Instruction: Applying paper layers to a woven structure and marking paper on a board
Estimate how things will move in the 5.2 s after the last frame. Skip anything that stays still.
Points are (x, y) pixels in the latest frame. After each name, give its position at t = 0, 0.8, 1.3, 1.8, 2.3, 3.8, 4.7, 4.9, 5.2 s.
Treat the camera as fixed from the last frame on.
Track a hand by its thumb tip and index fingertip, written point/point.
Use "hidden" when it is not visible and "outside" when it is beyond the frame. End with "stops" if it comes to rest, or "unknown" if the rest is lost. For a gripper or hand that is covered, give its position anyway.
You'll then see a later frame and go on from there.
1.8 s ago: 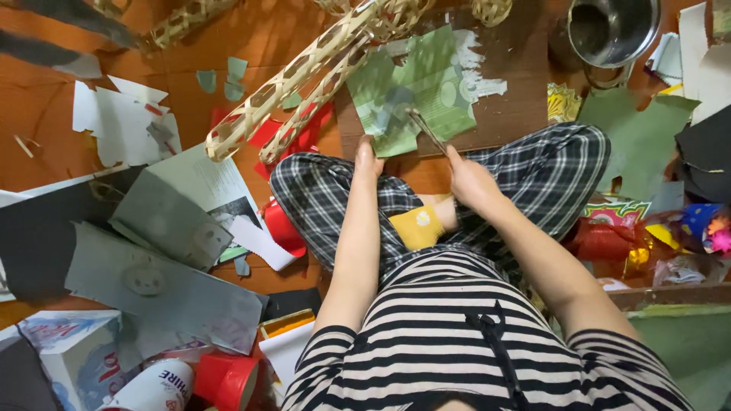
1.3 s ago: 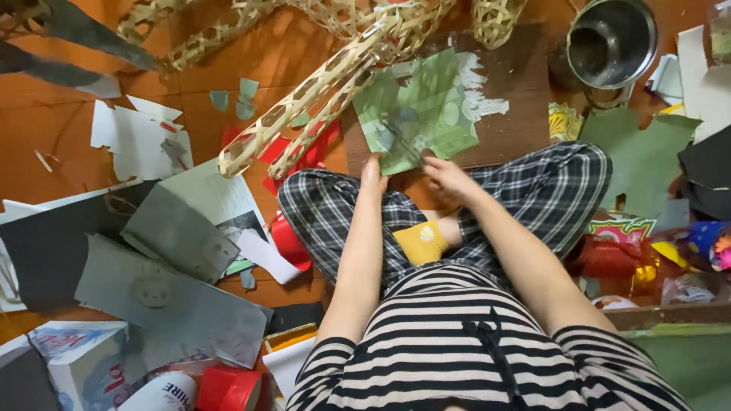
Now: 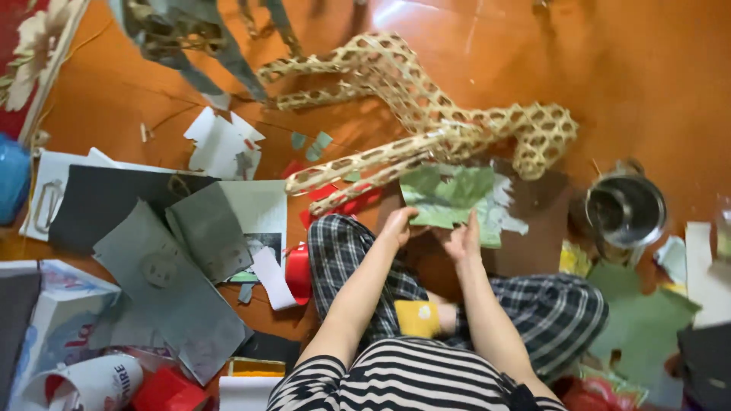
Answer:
woven bamboo horse frame: (425, 112) (414, 68) (391, 147) (382, 174) (378, 162) (372, 170) (382, 165) stops
notched green paper piece: (450, 200) (495, 174) (581, 217) (462, 170) (457, 181) (438, 178) (454, 172) stops
left hand: (420, 207)/(414, 205) (373, 133)/(393, 130) (378, 179)/(393, 165) (402, 230)/(395, 217) (428, 172)/(416, 151) (401, 193)/(379, 175) (440, 174)/(446, 156) (440, 163)/(443, 162) (441, 151)/(430, 163)
right hand: (478, 200)/(449, 206) (509, 184)/(495, 196) (577, 229)/(560, 242) (426, 219)/(426, 174) (423, 223)/(409, 187) (440, 200)/(451, 191) (456, 187)/(451, 180) (458, 188)/(451, 173) (448, 196)/(456, 166)

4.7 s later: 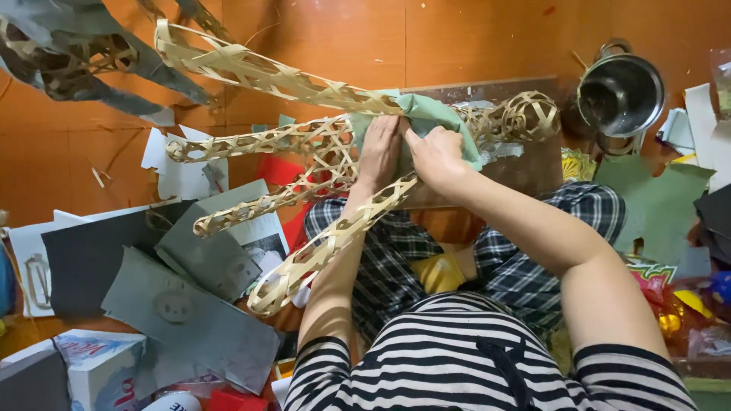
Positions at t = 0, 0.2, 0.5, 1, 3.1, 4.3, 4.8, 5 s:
notched green paper piece: (413, 128) (418, 132) (413, 131) (402, 109) (404, 137) (422, 151) (421, 160) (421, 165)
left hand: (400, 135)/(400, 114) (396, 123)/(400, 120) (393, 109)/(386, 125) (382, 130)/(379, 117) (384, 138)/(376, 117) (413, 124)/(397, 121) (414, 130)/(403, 122) (417, 129)/(404, 99)
right hand: (420, 144)/(413, 138) (423, 144)/(412, 129) (416, 154)/(414, 121) (405, 129)/(413, 87) (418, 138)/(415, 110) (429, 95)/(440, 65) (410, 134)/(403, 105) (417, 122)/(399, 114)

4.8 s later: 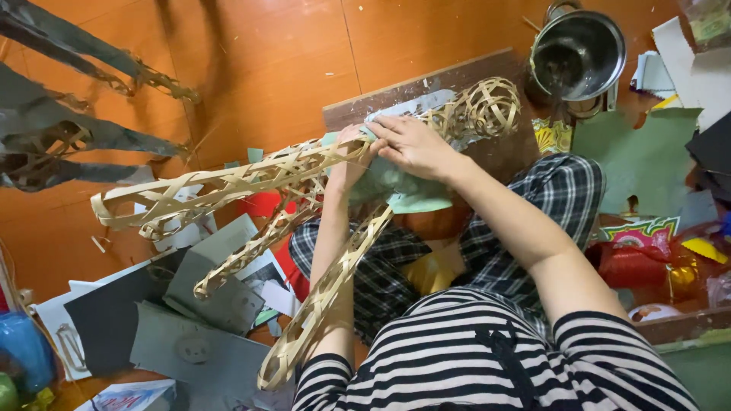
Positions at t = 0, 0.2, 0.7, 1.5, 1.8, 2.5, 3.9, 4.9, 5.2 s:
woven bamboo horse frame: (320, 171) (320, 174) (307, 153) (313, 134) (313, 143) (319, 149) (273, 120) (291, 74) (340, 112)
notched green paper piece: (400, 171) (400, 176) (367, 126) (314, 109) (313, 119) (318, 132) (235, 54) (272, 62) hidden
left hand: (388, 140)/(376, 133) (389, 142)/(369, 114) (340, 102)/(335, 100) (249, 115)/(265, 94) (249, 124)/(267, 101) (258, 133)/(276, 110) (208, 138)/(238, 114) (298, 155)/(318, 148) (331, 182)/(340, 169)
right hand: (379, 153)/(366, 124) (385, 138)/(367, 131) (389, 100)/(382, 80) (375, 167)/(378, 140) (370, 161)/(370, 144) (370, 153)/(371, 146) (380, 230)/(373, 211) (344, 163)/(355, 139) (384, 149)/(385, 142)

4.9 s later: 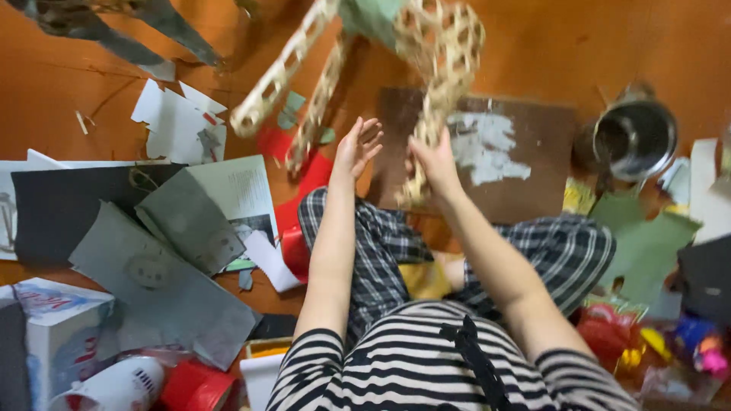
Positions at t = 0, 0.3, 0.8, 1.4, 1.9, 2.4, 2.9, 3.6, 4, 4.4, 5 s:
woven bamboo horse frame: (417, 34) (425, 92) (410, 126) (410, 126) (410, 126) (411, 102) (414, 106) (366, 120) stops
notched green paper piece: (371, 17) hidden hidden hidden hidden hidden hidden hidden (330, 18) stops
left hand: (358, 117)/(375, 119) (388, 155)/(396, 147) (383, 153)/(384, 142) (315, 206)/(311, 204) (370, 191)/(362, 178) (395, 183)/(389, 175) (390, 184)/(386, 177) (360, 168)/(343, 156) (282, 194)/(277, 195) (237, 269)/(234, 271) (227, 311)/(226, 312)
right hand: (413, 142)/(429, 123) (444, 145)/(442, 139) (408, 188)/(415, 181) (413, 199)/(414, 202) (406, 188)/(405, 187) (404, 181)/(403, 184) (404, 181)/(402, 184) (421, 221)/(421, 215) (415, 227)/(416, 228) (419, 236)/(421, 232) (413, 241)/(413, 237)

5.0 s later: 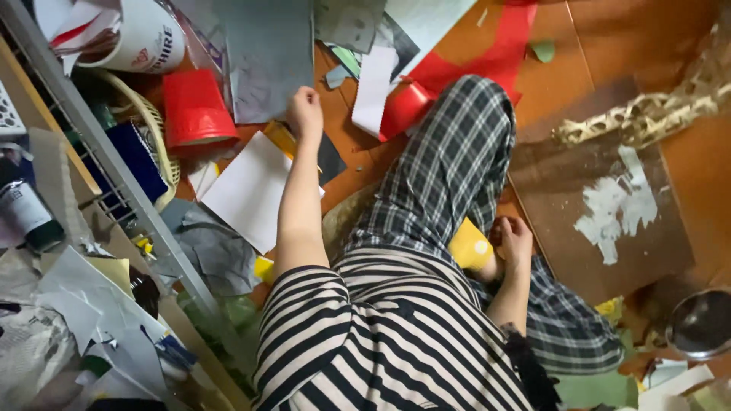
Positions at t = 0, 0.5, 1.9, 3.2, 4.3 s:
grey-green printed paper sheet: (348, 23) (348, 23) (630, 267) outside (635, 219)
small grey panda-print paper sheet: hidden hidden hidden (389, 69) (376, 137)
left hand: (316, 92)/(315, 92) (367, 36)/(358, 26) (547, 212)/(572, 182) (374, 66)/(389, 59) (555, 195)/(545, 189)
right hand: (497, 217)/(499, 214) (502, 216)/(504, 216) (612, 291)/(625, 277) (692, 283)/(703, 280) (686, 365)/(675, 360)

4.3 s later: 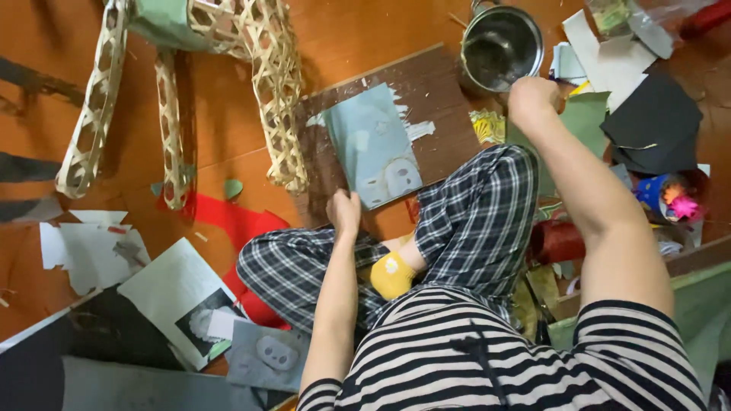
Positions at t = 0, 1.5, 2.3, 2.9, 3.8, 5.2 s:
glue brush: hidden (345, 221) (364, 151) (394, 136) (465, 103) (465, 103)
grey-green printed paper sheet: (372, 145) (360, 137) (359, 138) (357, 139) (360, 135) (354, 193)
left hand: (353, 194)/(350, 198) (340, 187)/(345, 185) (339, 185)/(348, 185) (336, 184)/(338, 182) (344, 188)/(351, 195) (278, 171)/(313, 157)
right hand: (524, 98)/(523, 102) (393, 251)/(384, 225) (398, 184)/(391, 160) (414, 180)/(423, 219) (359, 197)/(362, 196) (315, 129)/(312, 122)

